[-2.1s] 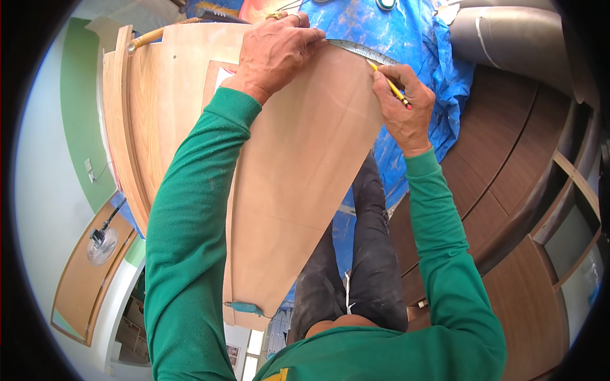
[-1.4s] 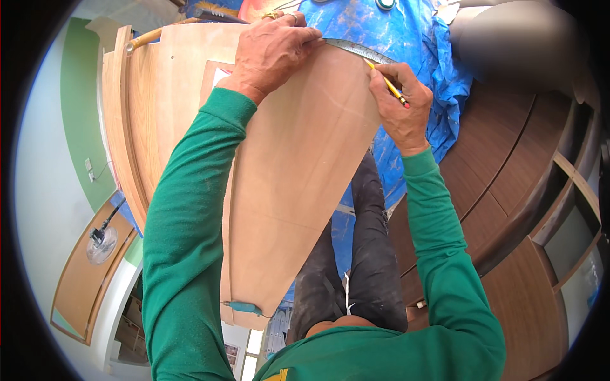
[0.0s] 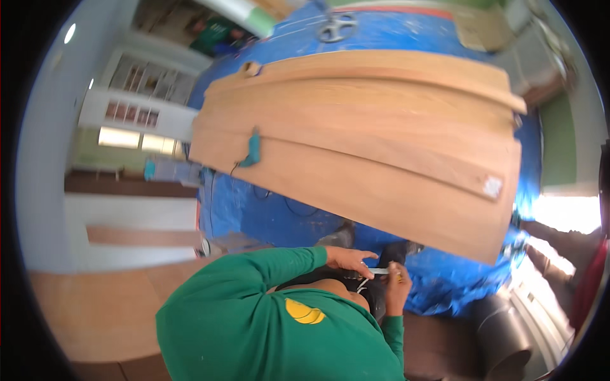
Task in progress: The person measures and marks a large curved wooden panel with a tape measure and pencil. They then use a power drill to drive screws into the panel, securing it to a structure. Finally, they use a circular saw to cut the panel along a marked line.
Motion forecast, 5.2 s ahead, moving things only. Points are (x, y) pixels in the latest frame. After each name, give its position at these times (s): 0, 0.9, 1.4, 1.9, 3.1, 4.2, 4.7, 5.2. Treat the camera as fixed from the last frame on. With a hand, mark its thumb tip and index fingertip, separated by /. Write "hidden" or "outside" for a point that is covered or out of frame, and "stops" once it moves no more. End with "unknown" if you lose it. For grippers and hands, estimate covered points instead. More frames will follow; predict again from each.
yellow and black tape measure: (362, 274) (255, 207) (224, 184) (199, 181) (217, 115) (217, 97) stops
yellow pencil: (399, 276) hidden hidden hidden hidden hidden (204, 188) (220, 130)
left hand: (373, 277)/(377, 263) (245, 215)/(253, 210) (240, 249)/(247, 252) (218, 230)/(225, 232) (189, 210)/(192, 211) (198, 147)/(201, 150) (194, 168)/(198, 168) (217, 151)/(213, 135)
right hand: (393, 265)/(388, 264) (264, 211)/(273, 207) (230, 189)/(238, 186) (204, 183)/(210, 180) (219, 113)/(223, 117) (184, 204)/(185, 207) (208, 191)/(210, 193) (216, 131)/(217, 135)

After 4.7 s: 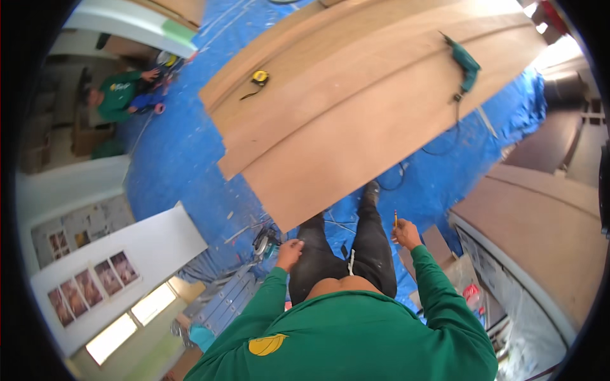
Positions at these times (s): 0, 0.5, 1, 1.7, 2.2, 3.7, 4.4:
yellow pencil: (396, 220) (337, 108) (317, 81) (291, 48) hidden hidden hidden
teal corded power drill: (464, 63) (464, 63) (464, 63) (465, 94) (397, 223) (394, 241) (360, 252)
long narrow plywood strip with white label: (367, 72) (367, 72) (367, 72) (367, 72) (324, 94) (398, 117) (395, 124)
left hand: (302, 244)/(299, 242) (335, 162)/(294, 153) (333, 170)/(292, 158) (340, 162)/(294, 154) (228, 170)/(224, 179) (280, 193)/(282, 193) (294, 193)/(291, 190)
right hand: (391, 225)/(391, 227) (330, 114)/(334, 124) (433, 94)/(439, 83) (463, 121)/(466, 126) (418, 238)/(404, 248) (394, 272)/(399, 255) (370, 266)/(375, 258)

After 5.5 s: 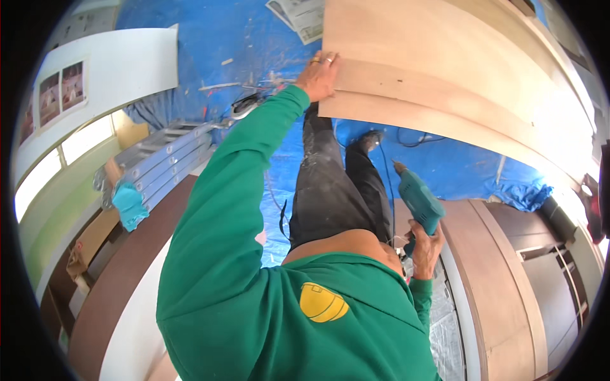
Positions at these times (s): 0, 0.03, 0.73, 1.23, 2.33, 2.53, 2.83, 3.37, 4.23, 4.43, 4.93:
teal corded power drill: (419, 201) (418, 201) (414, 199) (428, 188) (427, 201) (421, 199) (420, 198) (423, 200) (420, 199) stops
left hand: (331, 89)/(337, 54) (333, 90)/(337, 54) (324, 87)/(326, 53) (378, 104)/(370, 83) (388, 83)/(384, 60) (389, 85)/(386, 64) (386, 85)/(384, 64) stops
right hand: (416, 222)/(418, 217) (415, 222)/(416, 217) (410, 220)/(413, 217) (425, 209)/(427, 205) (424, 219)/(428, 216) (420, 218)/(425, 216) (420, 217)/(425, 215) (422, 219)/(426, 217) (419, 218)/(422, 215) stops

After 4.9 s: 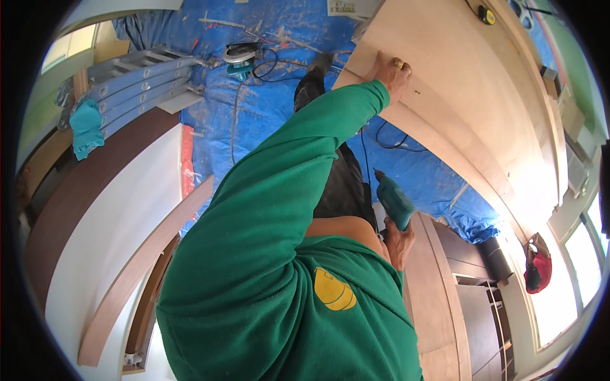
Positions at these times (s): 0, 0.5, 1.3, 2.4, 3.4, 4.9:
teal corded power drill: (395, 201) (398, 199) (448, 142) (441, 144) (442, 127) (440, 120)
long narrow plywood strip with white label: (457, 133) (458, 134) (472, 144) (453, 159) (454, 159) (457, 162)
left hand: (397, 84)/(406, 69) (395, 84)/(405, 70) (398, 84)/(407, 70) (359, 37)/(345, 57) (361, 38)/(347, 60) (361, 41)/(346, 62)
right hand: (390, 218)/(392, 218) (392, 218)/(395, 217) (441, 155)/(443, 156) (433, 157)/(449, 147) (436, 139)/(452, 128) (434, 131)/(449, 123)

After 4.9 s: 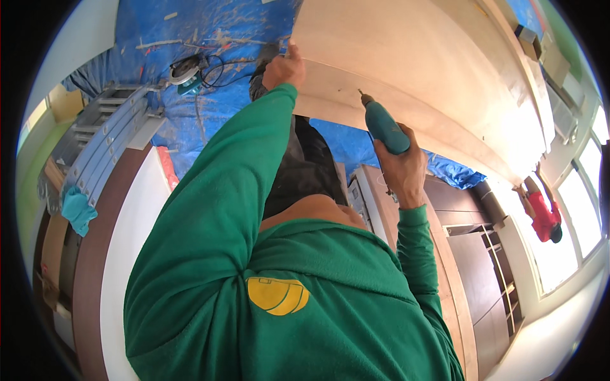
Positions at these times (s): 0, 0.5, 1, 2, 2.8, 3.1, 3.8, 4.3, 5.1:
teal corded power drill: (385, 127) (383, 124) (383, 147) (443, 333) (484, 307) (491, 295) (513, 245) (513, 226) (511, 208)
long narrow plywood strip with white label: (429, 124) (430, 124) (409, 110) (450, 94) (465, 106) stops
left hand: (293, 42)/(285, 65) (295, 42)/(286, 65) (277, 35)/(268, 59) (353, 102)/(347, 82) (439, 150)/(436, 134) (460, 149)/(454, 138) (473, 165)/(471, 156) (503, 172)/(501, 163) (505, 186)/(500, 178)
right hand: (378, 143)/(397, 126) (375, 140)/(392, 120) (375, 162)/(393, 146) (440, 341)/(446, 337) (483, 315)/(486, 314) (492, 305)/(492, 309) (511, 248)/(512, 246) (511, 229)/(514, 227) (509, 212)/(511, 208)

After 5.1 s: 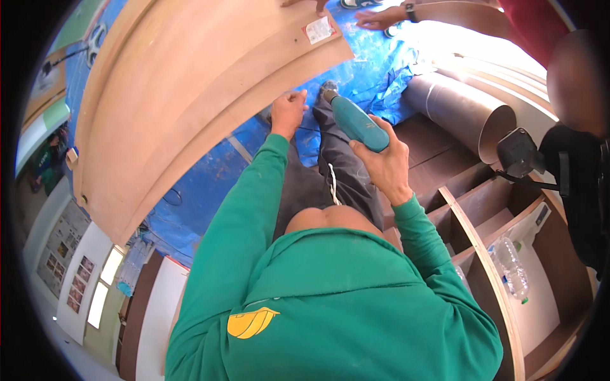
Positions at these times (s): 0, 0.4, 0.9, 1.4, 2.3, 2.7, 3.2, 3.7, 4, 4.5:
teal corded power drill: (358, 123) (361, 102) (346, 100) (343, 99) (336, 63) (335, 63) (319, 50) (320, 36) (320, 33) (324, 37)
long narrow plywood strip with white label: (195, 126) (183, 122) (182, 125) (183, 123) (199, 127) (200, 126) (201, 124) (205, 128) (200, 139) (190, 148)
left hand: (308, 91)/(295, 93) (259, 85)/(235, 61) (259, 81)/(235, 63) (259, 81)/(236, 63) (271, 79)/(246, 61) unknown
right hand: (355, 143)/(371, 117) (369, 107)/(364, 102) (362, 102)/(344, 98) (360, 101)/(343, 97) (334, 78)/(350, 59) (332, 78)/(348, 61) (314, 65)/(333, 45) (316, 41)/(329, 27) (316, 38)/(330, 32) (321, 41)/(331, 16)

